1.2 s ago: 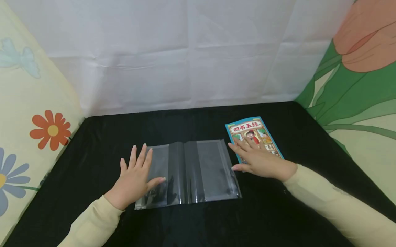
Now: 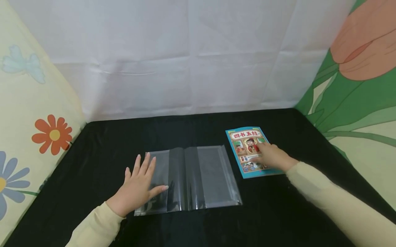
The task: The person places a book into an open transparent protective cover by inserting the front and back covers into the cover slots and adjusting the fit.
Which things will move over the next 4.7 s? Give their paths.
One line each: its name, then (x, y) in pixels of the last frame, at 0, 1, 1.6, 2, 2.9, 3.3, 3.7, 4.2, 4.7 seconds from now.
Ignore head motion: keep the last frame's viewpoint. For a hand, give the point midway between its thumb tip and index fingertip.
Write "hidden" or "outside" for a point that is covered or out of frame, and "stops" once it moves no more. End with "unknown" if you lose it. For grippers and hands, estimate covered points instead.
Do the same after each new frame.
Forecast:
right hand: (261, 154) (272, 150) stops

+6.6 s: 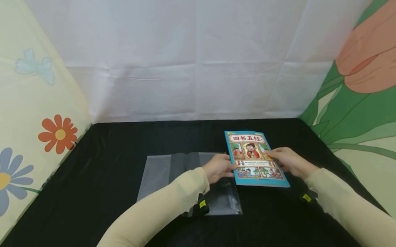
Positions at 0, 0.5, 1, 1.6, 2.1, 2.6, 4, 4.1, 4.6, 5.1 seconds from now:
blue illustrated paperback book: (256, 157) (254, 158) (253, 160) (253, 161) (249, 164) (244, 166) (224, 172) (224, 172) (221, 175) (217, 177)
left hand: (247, 163) (244, 165) (242, 166) (242, 168) (237, 170) (232, 173) (212, 178) (212, 179) (210, 182) (208, 184)
right hand: (274, 154) (274, 153) (274, 153) (275, 153) (270, 155) (265, 158) (248, 164) (249, 164) (245, 166) (242, 170)

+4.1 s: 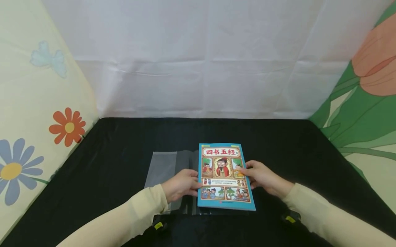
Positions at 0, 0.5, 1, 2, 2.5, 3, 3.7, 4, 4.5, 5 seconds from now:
blue illustrated paperback book: (225, 175) (221, 177) (218, 179) stops
left hand: (213, 180) (210, 184) (208, 185) (198, 181) (184, 168) (174, 180) (178, 181) stops
right hand: (249, 168) (245, 170) (242, 173) (241, 175) (241, 174) (240, 175) (240, 174) (240, 174) (239, 175) (239, 168)

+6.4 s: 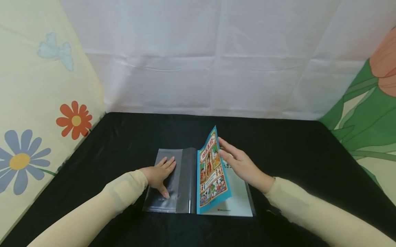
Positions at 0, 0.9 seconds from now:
right hand: (227, 144) (220, 151)

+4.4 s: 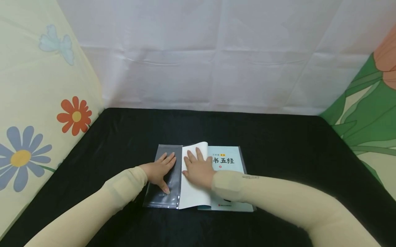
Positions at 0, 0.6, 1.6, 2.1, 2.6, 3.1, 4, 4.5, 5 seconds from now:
blue illustrated paperback book: (213, 177) (212, 179) (207, 183) (208, 180) (209, 178) (209, 178) (206, 183) (206, 183) hidden
right hand: (192, 165) (189, 166) (185, 169) (189, 166) (193, 164) (197, 163) (191, 173) (204, 180) unknown

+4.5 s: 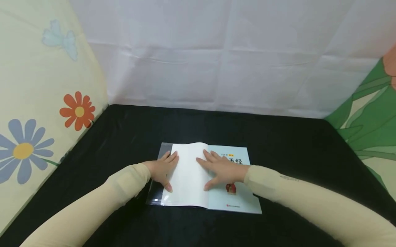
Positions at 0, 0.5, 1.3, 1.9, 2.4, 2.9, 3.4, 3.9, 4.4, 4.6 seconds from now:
blue illustrated paperback book: (209, 176) hidden hidden hidden hidden hidden hidden hidden (197, 174) (197, 174)

